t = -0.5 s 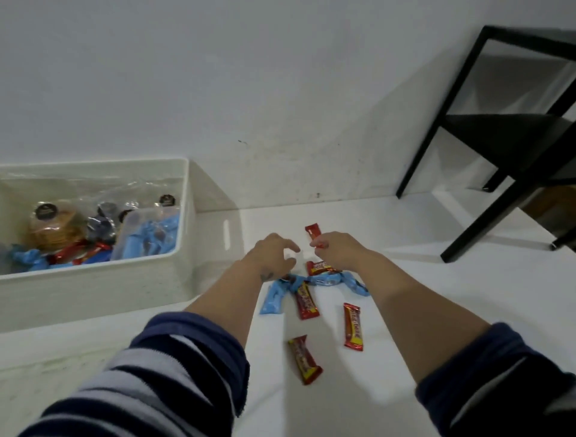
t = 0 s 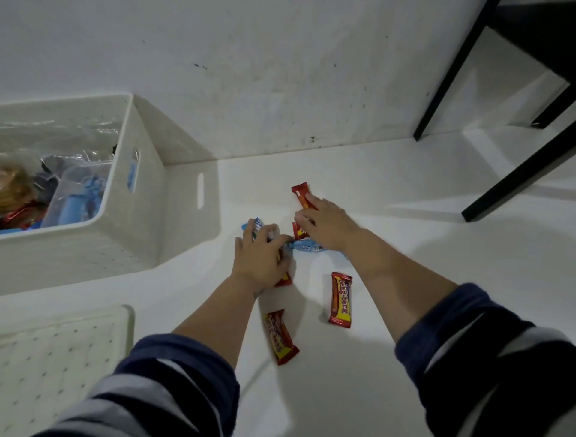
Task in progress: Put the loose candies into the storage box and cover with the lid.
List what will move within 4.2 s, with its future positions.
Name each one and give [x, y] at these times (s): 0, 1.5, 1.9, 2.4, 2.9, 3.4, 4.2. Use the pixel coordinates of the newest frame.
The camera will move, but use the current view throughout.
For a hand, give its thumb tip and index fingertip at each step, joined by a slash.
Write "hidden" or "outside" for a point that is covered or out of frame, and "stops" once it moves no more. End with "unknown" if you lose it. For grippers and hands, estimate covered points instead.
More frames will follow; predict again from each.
bunch of red and blue wrapped candies: [270, 257] [265, 323] [263, 311] [168, 215] outside outside hidden
bunch of red and blue wrapped candies: [308, 227] [326, 288] [322, 288] [256, 205] outside outside hidden
left hand: [290, 251]/[290, 236] [276, 312]/[272, 313] [264, 298]/[257, 304] [150, 198]/[154, 204] outside outside outside
right hand: [298, 216]/[294, 216] [311, 288]/[320, 273] [309, 283]/[316, 272] [231, 199]/[246, 191] outside outside outside

